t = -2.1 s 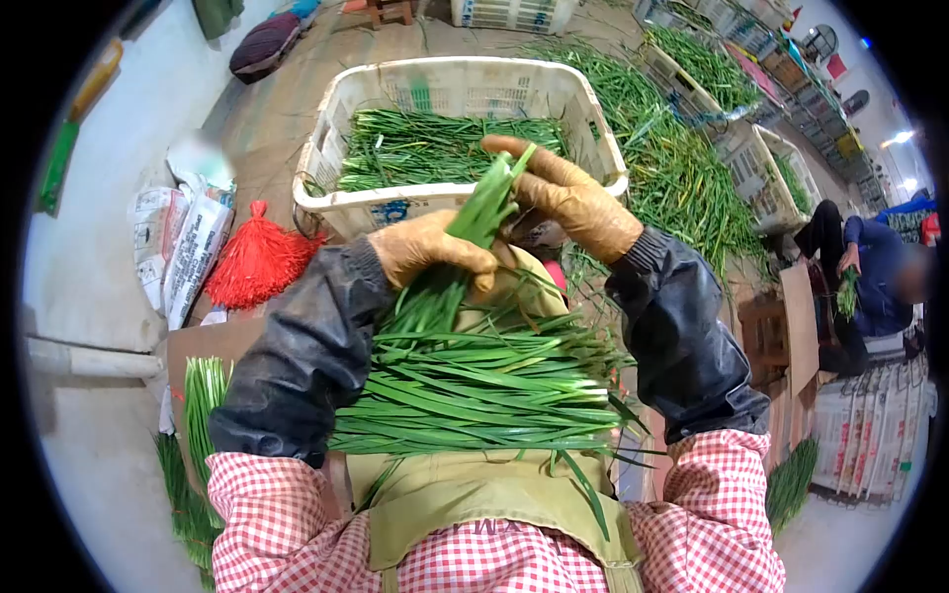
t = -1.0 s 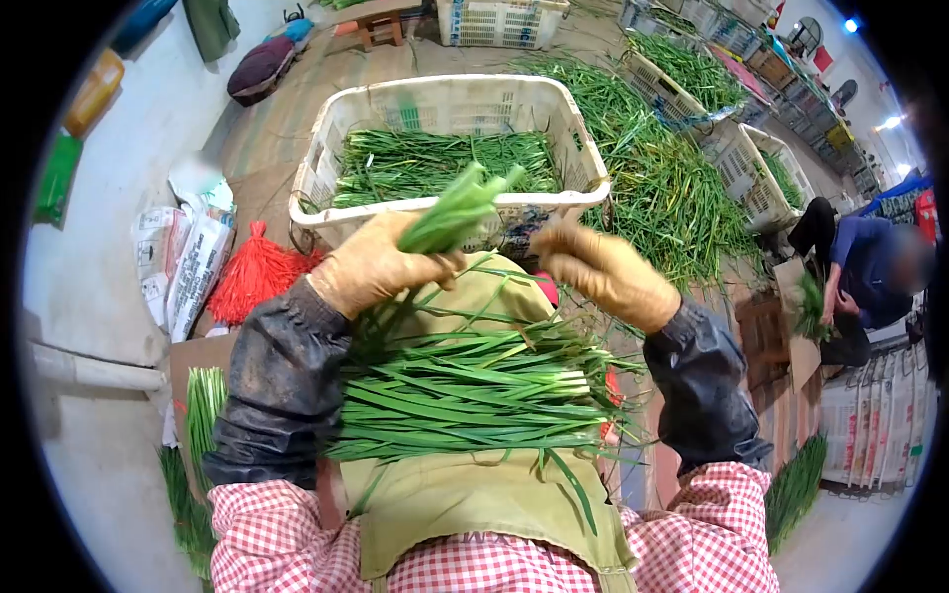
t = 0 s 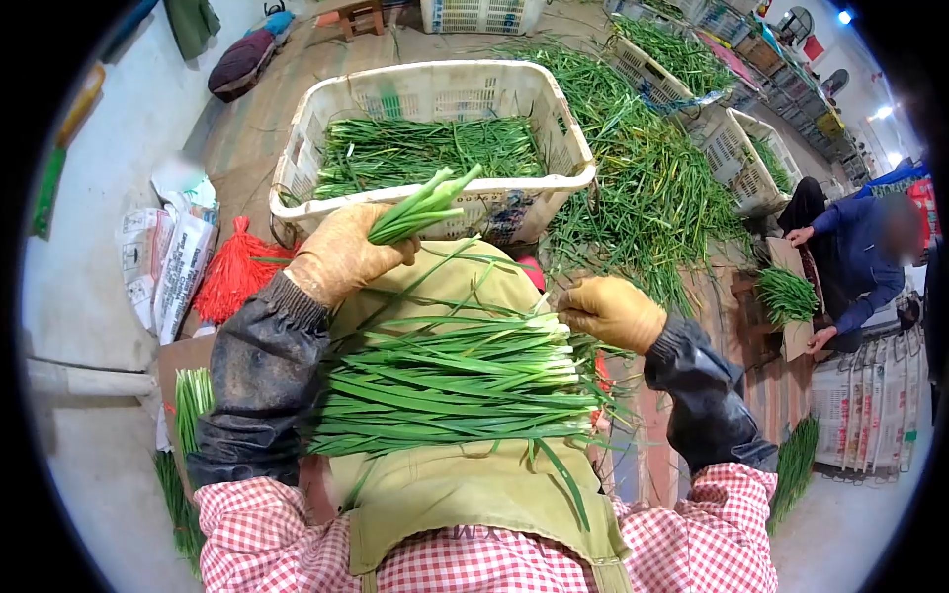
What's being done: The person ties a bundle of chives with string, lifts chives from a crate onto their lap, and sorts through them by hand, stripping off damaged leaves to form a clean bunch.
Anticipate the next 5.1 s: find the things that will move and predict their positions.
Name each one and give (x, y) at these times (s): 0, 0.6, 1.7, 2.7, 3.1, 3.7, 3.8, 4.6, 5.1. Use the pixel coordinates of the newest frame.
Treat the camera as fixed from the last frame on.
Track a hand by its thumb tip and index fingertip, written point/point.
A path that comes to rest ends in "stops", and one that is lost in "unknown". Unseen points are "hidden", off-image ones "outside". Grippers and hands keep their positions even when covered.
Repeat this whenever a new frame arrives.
bunch of cleaned green chives: (383, 237) (386, 273) (418, 197) (234, 213) (295, 251) (364, 270) (370, 264) (431, 240) (279, 192)
left hand: (412, 250)/(414, 245) (404, 289)/(408, 281) (459, 159)/(481, 152) (126, 70)/(176, 26) (329, 217)/(339, 206) (408, 263)/(408, 261) (416, 257)/(413, 256) (476, 224)/(487, 213) (272, 124)/(319, 108)
right hand: (567, 320)/(564, 311) (535, 285)/(535, 290) (541, 75)/(524, 90) (507, 199)/(492, 206) (586, 280)/(580, 276) (624, 265)/(621, 228) (580, 309)/(572, 294) (544, 178)/(532, 195) (646, 249)/(644, 261)

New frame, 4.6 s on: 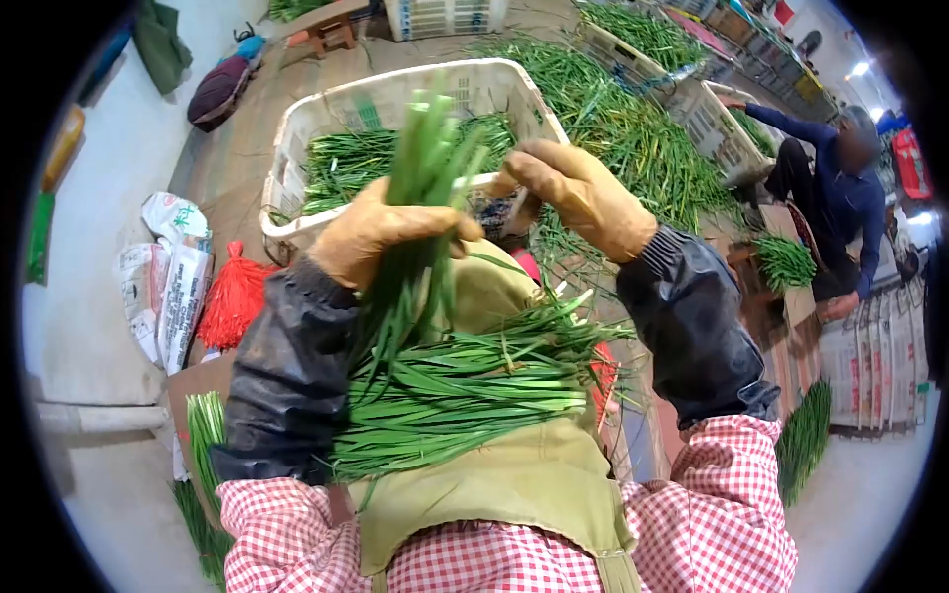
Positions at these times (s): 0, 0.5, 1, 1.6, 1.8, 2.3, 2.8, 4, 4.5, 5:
bunch of cleaned green chives: (411, 237) (264, 207) (435, 205) (274, 221) (294, 229) (384, 241) (430, 242) (439, 223) (435, 221) (485, 240)
left hand: (450, 217)/(462, 206) (250, 146)/(292, 127) (498, 203)/(504, 185) (273, 148)/(317, 132) (303, 189)/(346, 161) (432, 237)/(469, 184) (479, 239)/(489, 214) (482, 205)/(500, 177) (470, 203)/(478, 187) (527, 242)/(543, 214)
right hand: (512, 165)/(504, 183) (624, 223)/(624, 235) (569, 114)/(539, 117) (566, 276)/(571, 265) (583, 257)/(590, 250) (590, 106)/(576, 130) (528, 162)/(526, 170) (529, 147)/(530, 145) (579, 252)/(561, 223) (565, 206)/(563, 191)

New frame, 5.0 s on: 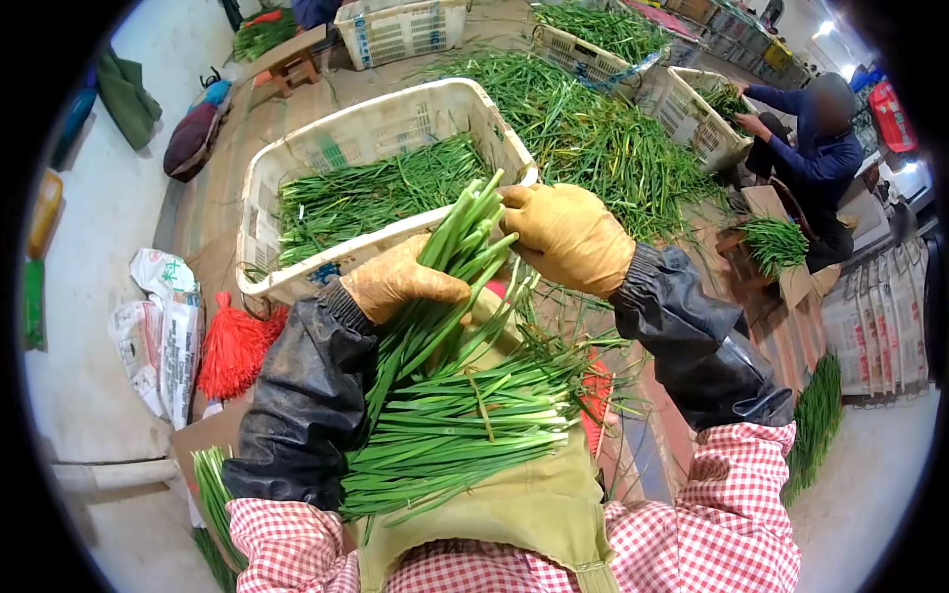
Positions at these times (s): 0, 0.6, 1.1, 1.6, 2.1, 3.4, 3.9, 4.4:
bunch of cleaned green chives: (430, 296) (412, 295) (414, 285) (406, 283) (415, 285) (305, 391) (324, 400) (332, 380)
loose pile of unsorted chives: (467, 430) (467, 430) (467, 430) (467, 430) (467, 430) (467, 430) (427, 411) (381, 453)
left hand: (470, 297)/(491, 256) (447, 284)/(471, 241) (446, 279)/(473, 244) (426, 274)/(453, 242) (447, 271)/(466, 229) (337, 408)/(341, 355) (352, 405)/(350, 368) (362, 380)/(397, 337)
right hand: (515, 242)/(512, 226) (532, 262)/(538, 294) (552, 238)/(541, 247) (620, 262)/(632, 259) (501, 241)/(499, 256) (564, 334)/(557, 340) (527, 371)/(525, 345) (355, 264)/(328, 250)

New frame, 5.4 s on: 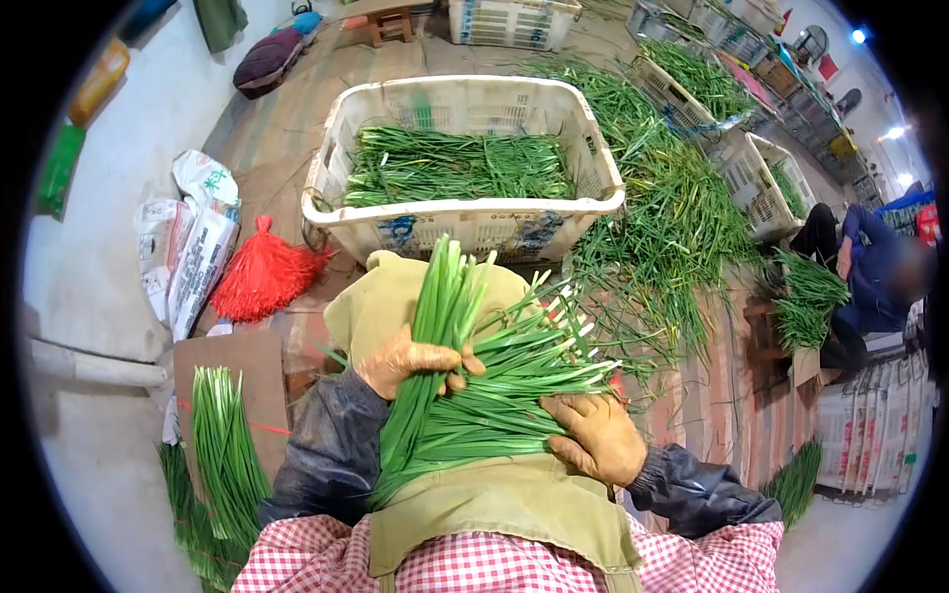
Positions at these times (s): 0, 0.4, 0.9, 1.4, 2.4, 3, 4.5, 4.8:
bunch of cleaned green chives: (427, 363) (441, 362) (439, 363) (423, 362) (381, 332) (264, 314) (366, 304) (392, 307)
loose pile of unsorted chives: (504, 393) (495, 437) stops
left hand: (457, 360)/(469, 345) (471, 360)/(483, 346) (467, 361)/(477, 347) (453, 352)/(476, 324) (394, 310)/(417, 292) (283, 328)/(324, 278) (395, 298)/(427, 250) (412, 314)/(450, 274)
right hand: (552, 442)/(550, 404) (604, 236)/(602, 230) (632, 176)/(626, 175) (583, 281)/(583, 288) (584, 246)/(574, 252) (534, 176)/(521, 183) (568, 233)/(564, 241) (558, 189)/(535, 191)

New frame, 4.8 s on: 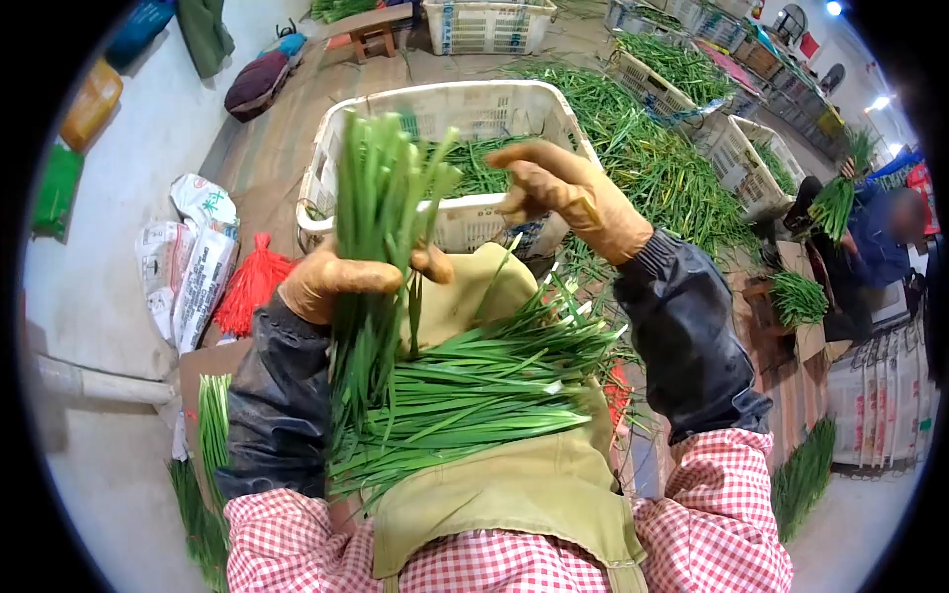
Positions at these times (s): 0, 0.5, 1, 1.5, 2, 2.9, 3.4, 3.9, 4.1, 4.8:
bunch of cleaned green chives: (371, 282) (219, 291) (389, 288) (376, 294) (373, 285) (367, 287) (367, 287) (392, 289) (416, 289) (448, 307)
left hand: (387, 284)/(424, 250) (182, 265)/(216, 228) (411, 281)/(440, 255) (371, 263)/(409, 232) (377, 264)/(415, 241) (365, 277)/(411, 235) (366, 281)/(408, 253) (400, 273)/(445, 251) (440, 276)/(489, 243) (469, 290)/(506, 263)
right hand: (517, 165)/(499, 171) (542, 221)/(550, 217) (545, 259)/(562, 219) (591, 287)/(596, 271) (547, 263)/(548, 264) (573, 298)/(570, 301) (664, 231)/(663, 220) (579, 307)/(579, 293) (564, 276)/(565, 263) (562, 245)/(556, 248)

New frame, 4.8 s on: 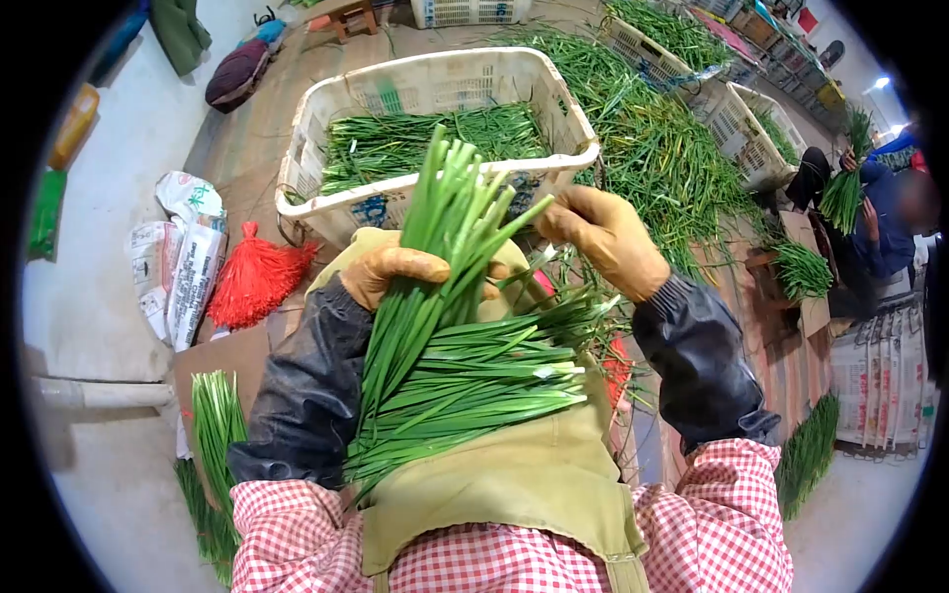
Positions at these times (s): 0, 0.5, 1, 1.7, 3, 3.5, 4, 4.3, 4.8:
bunch of cleaned green chives: (423, 289) (251, 259) (179, 292) (415, 313) (408, 319) (412, 319) (431, 349) (452, 349) (659, 188)
left hand: (441, 270)/(487, 236) (195, 192)/(260, 127) (118, 238)/(173, 146) (428, 272)/(468, 265) (422, 264)/(473, 265) (433, 265)/(476, 239) (473, 306)/(520, 292) (449, 300)/(504, 302) (471, 307)/(515, 348)
right hand: (549, 214)/(543, 218) (586, 286)/(583, 267) (573, 286)/(563, 272) (622, 248)/(609, 258) (441, 128)/(448, 136) (456, 226)/(479, 149) (474, 207)/(456, 176) (527, 187)/(509, 168) (804, 121)/(793, 105)

